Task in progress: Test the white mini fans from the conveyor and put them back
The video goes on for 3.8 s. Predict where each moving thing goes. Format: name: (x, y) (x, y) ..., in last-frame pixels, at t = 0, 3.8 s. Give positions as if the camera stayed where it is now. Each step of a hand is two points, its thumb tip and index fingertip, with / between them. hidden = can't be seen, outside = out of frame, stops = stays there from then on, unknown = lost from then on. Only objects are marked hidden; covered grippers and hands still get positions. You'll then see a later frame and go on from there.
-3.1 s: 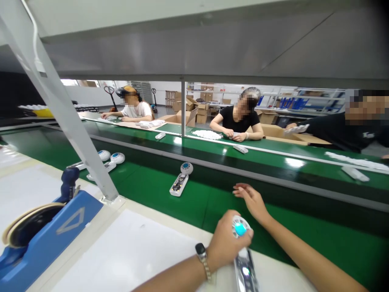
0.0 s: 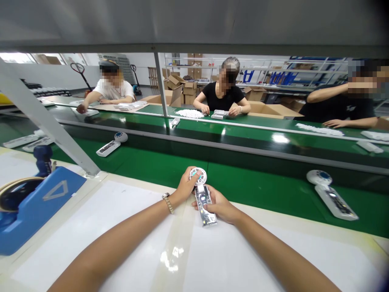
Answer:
white mini fan with blue hub: (203, 196) (183, 164)

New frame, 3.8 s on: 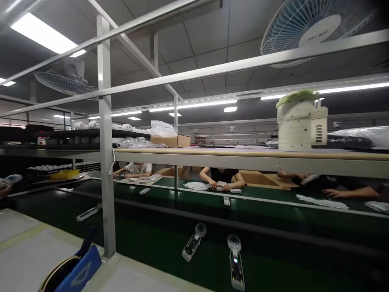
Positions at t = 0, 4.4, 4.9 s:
white mini fan with blue hub: (236, 261) (157, 233) (170, 241)

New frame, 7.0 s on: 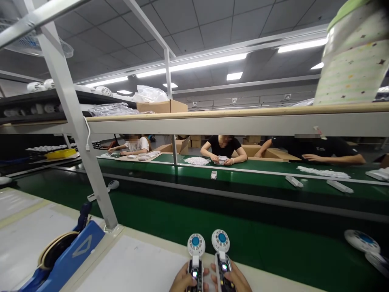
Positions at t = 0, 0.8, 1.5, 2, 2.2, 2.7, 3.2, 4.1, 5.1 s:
white mini fan with blue hub: (195, 264) outside outside outside outside outside outside outside (218, 249)
white mini fan with blue hub: (224, 260) outside outside outside (216, 291) (217, 290) (220, 289) outside (244, 266)
left hand: (196, 280)/(199, 263) (202, 281)/(202, 263) (202, 285)/(203, 264) (201, 289)/(204, 264) (201, 288)/(204, 263) (203, 289)/(203, 264) (203, 288)/(204, 264) (192, 256)/(197, 265) (212, 246)/(209, 230)
right hand: (223, 268)/(220, 257) (217, 282)/(214, 258) (217, 288)/(214, 259) (217, 290)/(213, 258) (217, 291)/(214, 258) outside/(214, 258) (218, 291)/(216, 257) (288, 247)/(278, 249) (269, 262)/(266, 267)

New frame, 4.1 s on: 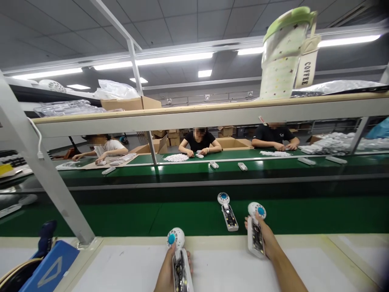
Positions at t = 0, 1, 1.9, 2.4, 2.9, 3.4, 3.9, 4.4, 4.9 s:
white mini fan with blue hub: (180, 264) (196, 217) (102, 252) stops
white mini fan with blue hub: (257, 230) (217, 225) stops
white mini fan with blue hub: (228, 213) (228, 213) (198, 217) (232, 250) (216, 278) (220, 277) (218, 281) (219, 284) (219, 284)
left hand: (180, 243)/(185, 250) (197, 230)/(193, 218) (195, 217)/(189, 212) (216, 256)/(214, 236) (199, 238)/(195, 223) (199, 239)/(200, 227) stops
right hand: (254, 213)/(248, 217) (243, 229)/(240, 233) (215, 236)/(210, 232) (218, 234)/(217, 229) (207, 260)/(202, 249) (205, 260)/(200, 248) (208, 267)/(200, 245) (208, 272)/(200, 247) (207, 273)/(200, 248)

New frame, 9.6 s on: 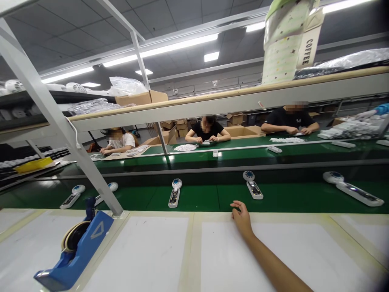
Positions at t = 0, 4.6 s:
white mini fan with blue hub: (253, 186) (206, 200)
right hand: (233, 209)/(234, 203) (207, 201)/(206, 196)

